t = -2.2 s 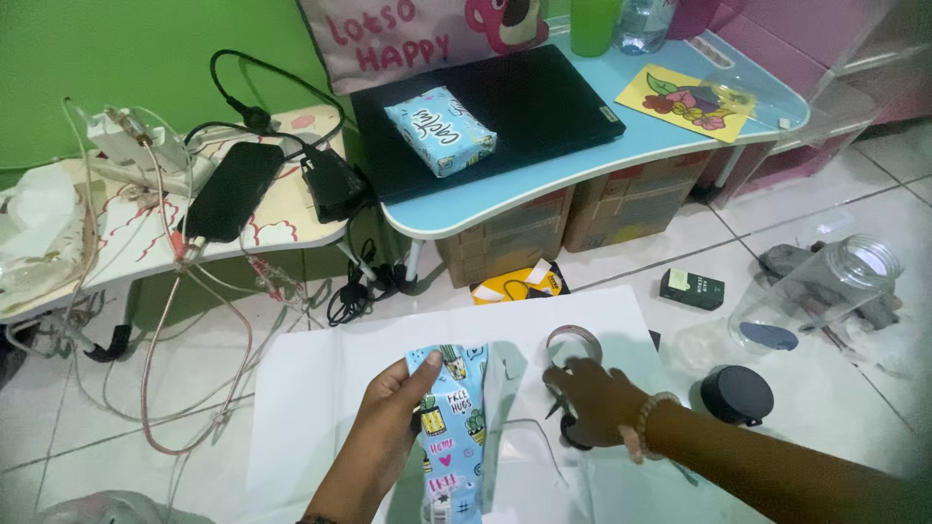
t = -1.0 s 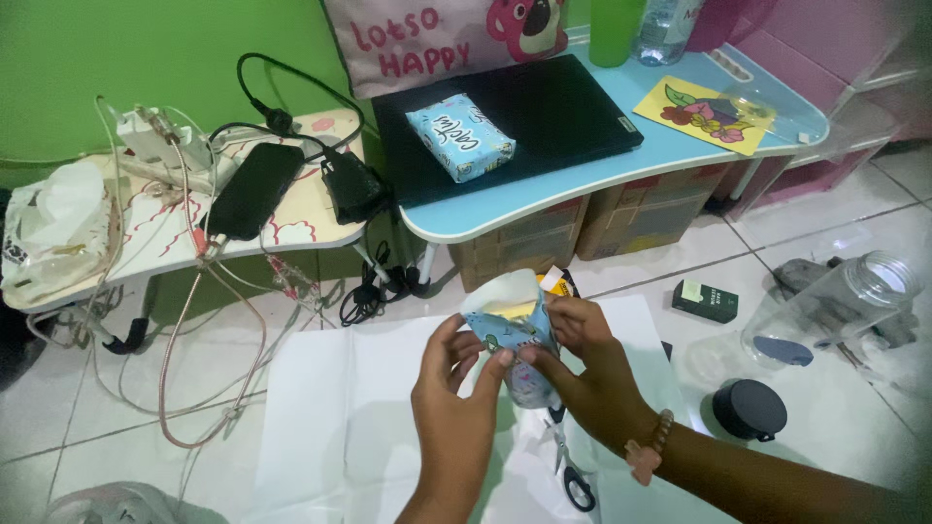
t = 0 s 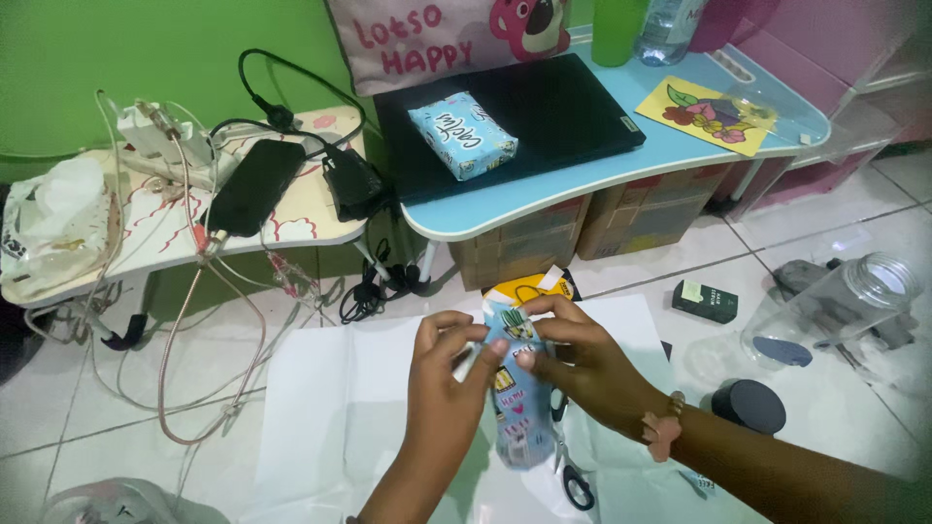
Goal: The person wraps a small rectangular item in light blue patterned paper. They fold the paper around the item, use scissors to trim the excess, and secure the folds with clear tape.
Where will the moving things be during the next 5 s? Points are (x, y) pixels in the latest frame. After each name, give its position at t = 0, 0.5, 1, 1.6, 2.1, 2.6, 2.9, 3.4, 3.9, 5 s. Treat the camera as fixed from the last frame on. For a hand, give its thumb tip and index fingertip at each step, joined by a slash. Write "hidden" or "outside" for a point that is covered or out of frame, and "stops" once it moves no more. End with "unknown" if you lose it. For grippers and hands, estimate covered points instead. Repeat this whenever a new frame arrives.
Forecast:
long package in blue cactus paper: (518, 386) (525, 406) (517, 404) (514, 419) (505, 409) (513, 390) (513, 404) (505, 412) (503, 415) (485, 405)
left hand: (503, 343)/(490, 336) (493, 341)/(492, 351) (509, 359)/(506, 358) (492, 338)/(501, 343) (473, 335)/(469, 326) (485, 332)/(472, 324) (471, 323)/(471, 313) (482, 335)/(484, 322) (532, 360)/(496, 328) (517, 369)/(481, 306)
right hand: (524, 357)/(512, 348) (510, 348)/(514, 353) (525, 354)/(531, 358) (522, 338)/(533, 352) (512, 348)/(512, 330) (517, 332)/(504, 307) (510, 345)/(490, 308) (512, 334)/(500, 319) (514, 319)/(508, 323) (513, 334)/(502, 346)

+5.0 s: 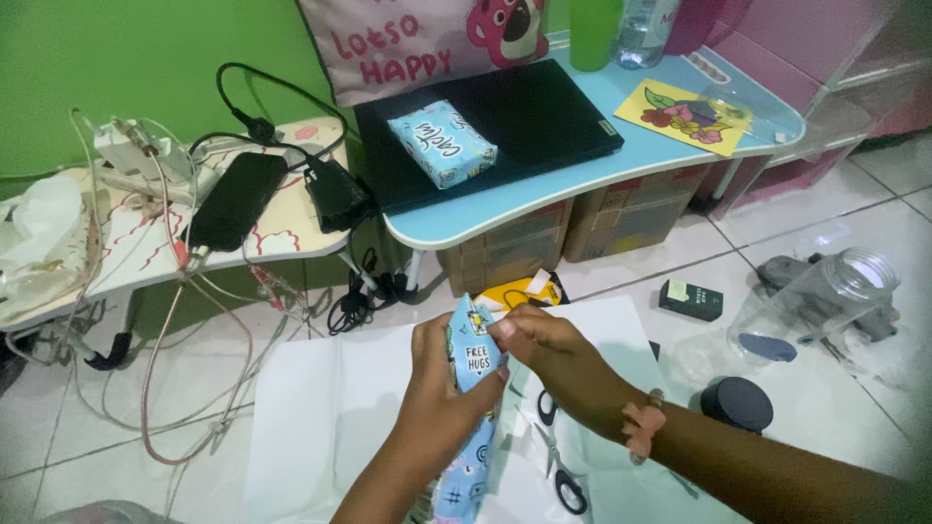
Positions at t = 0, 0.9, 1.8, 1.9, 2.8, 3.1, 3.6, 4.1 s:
long package in blue cactus paper: (472, 410) (498, 376) (501, 377) (487, 373) (484, 378) (489, 352) (493, 365) (484, 356)
left hand: (503, 373)/(466, 311) (492, 348)/(488, 341) (499, 365)/(479, 352) (483, 334)/(488, 323) (479, 336)/(465, 303) (484, 349)/(474, 320) (481, 352)/(469, 324) (474, 340)/(480, 317)
right hand: (498, 338)/(488, 351) (507, 357)/(513, 346) (515, 357)/(506, 346) (516, 361)/(506, 352) (528, 349)/(516, 346) (522, 345)/(508, 343) (510, 358)/(496, 346) (502, 362)/(495, 352)

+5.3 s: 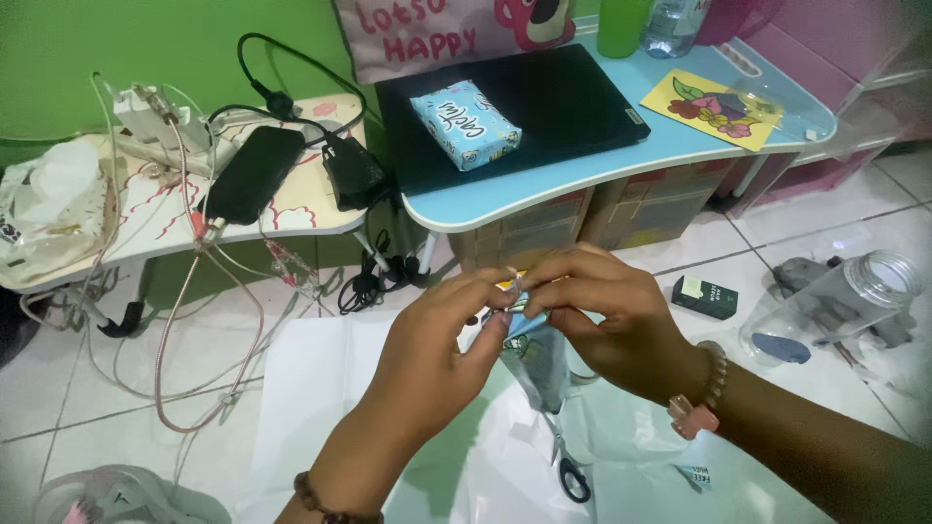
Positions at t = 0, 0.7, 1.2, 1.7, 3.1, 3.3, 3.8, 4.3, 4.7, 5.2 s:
long package in blue cactus paper: (536, 349) (536, 340) (591, 375) (601, 372) (524, 365) (528, 389) (512, 400) (507, 381) (514, 391) (510, 376)
left hand: (501, 325)/(501, 304) (467, 284)/(482, 264) (548, 367)/(556, 338) (575, 324)/(560, 346) (509, 329)/(490, 299) (500, 350)/(506, 338) (479, 346)/(488, 348) (499, 349)/(501, 355) (503, 364)/(506, 353) (504, 351)/(506, 340)
right hand: (545, 322)/(535, 312) (569, 296)/(560, 289) (592, 328)/(605, 323) (598, 319)/(605, 313) (537, 322)/(523, 327) (527, 338)/(518, 313) (515, 347)/(510, 341) (513, 375)/(515, 361) (519, 378)/(522, 369) (516, 361)/(520, 370)

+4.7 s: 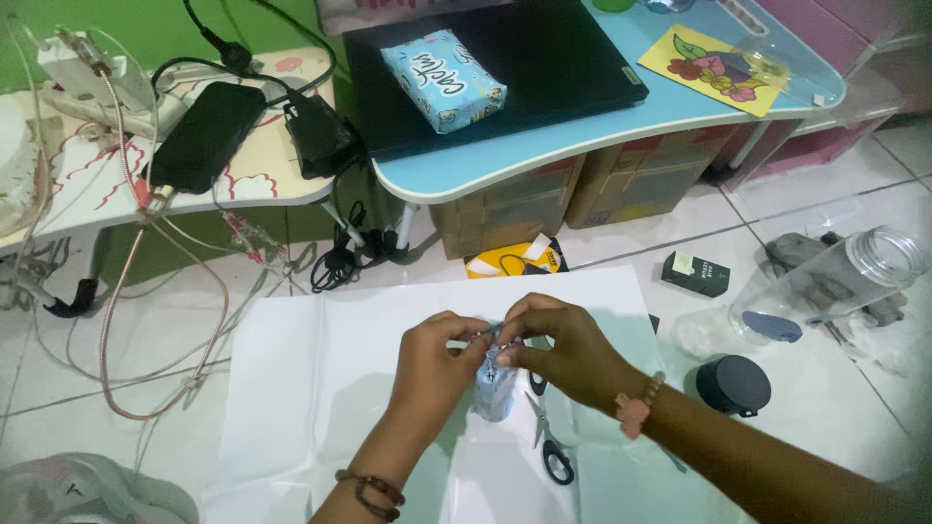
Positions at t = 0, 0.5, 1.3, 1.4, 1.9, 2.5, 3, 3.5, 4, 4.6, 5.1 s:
long package in blue cactus paper: (495, 373) (491, 357) (483, 338) (482, 335) (483, 336) (483, 338) (481, 330) (490, 331) (499, 328) (504, 359) (515, 396)
left hand: (484, 344)/(488, 333) (485, 331)/(487, 320) (473, 325)/(479, 316) (477, 317)/(476, 312) (479, 318)/(475, 316) (483, 321)/(480, 316) (478, 314)/(475, 315) (477, 292)/(477, 305) (487, 313)/(485, 260) (500, 313)/(490, 269) (483, 291)/(491, 268)
right hand: (501, 360)/(504, 350) (498, 342)/(502, 351) (491, 358)/(493, 352) (493, 359)/(490, 353) (500, 350)/(497, 349) (503, 352)/(496, 344) (487, 335)/(493, 326) (511, 353)/(481, 307) (507, 335)/(501, 289) (504, 307)/(511, 267) (502, 297)/(494, 285)

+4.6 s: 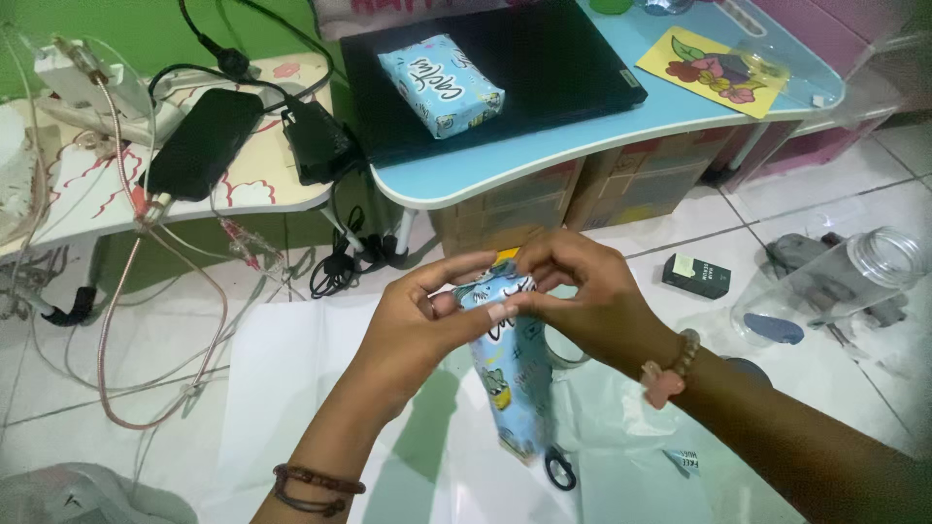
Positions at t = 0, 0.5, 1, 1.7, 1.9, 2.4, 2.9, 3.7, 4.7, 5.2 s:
long package in blue cactus paper: (508, 361) (519, 398) (494, 395) (497, 353) (504, 307) (508, 300) (521, 362) (547, 406) (433, 370) (446, 382)
left hand: (504, 314)/(494, 270) (487, 292)/(495, 269) (474, 292)/(478, 285) (442, 266)/(455, 236) (465, 264)/(478, 254) (493, 274)/(509, 270) (506, 314)/(508, 285) (500, 319)/(496, 320) (384, 268)/(407, 260) (427, 275)/(449, 278)
right hand: (508, 309)/(514, 269) (507, 298)/(497, 286) (516, 271)/(489, 284) (499, 297)/(492, 283) (507, 313)/(510, 285) (517, 312)/(527, 290) (519, 286)/(521, 291) (510, 310)/(510, 313) (498, 264)/(480, 220) (511, 260)/(489, 260)

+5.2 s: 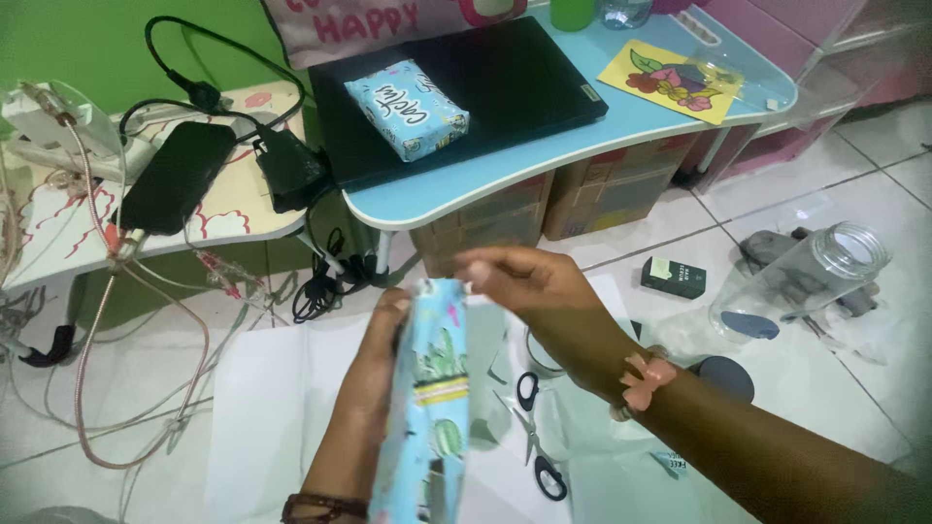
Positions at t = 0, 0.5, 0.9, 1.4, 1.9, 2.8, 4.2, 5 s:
long package in blue cactus paper: (427, 403) (452, 421) (461, 425) (487, 437) (490, 429) (486, 445) (502, 412) (488, 332)
left hand: (402, 298)/(426, 299) (434, 320)/(440, 324) (438, 331)/(444, 330) (451, 362)/(454, 360) (466, 355)/(467, 332) (473, 367)/(474, 353) (444, 322)/(449, 314) (417, 359)/(412, 322)
right hand: (478, 281)/(459, 281) (488, 306)/(486, 316) (480, 303)/(475, 324) (467, 382)/(450, 349) (479, 365)/(468, 338) (490, 364)/(481, 363) (470, 344)/(466, 335) (550, 288)/(528, 281)

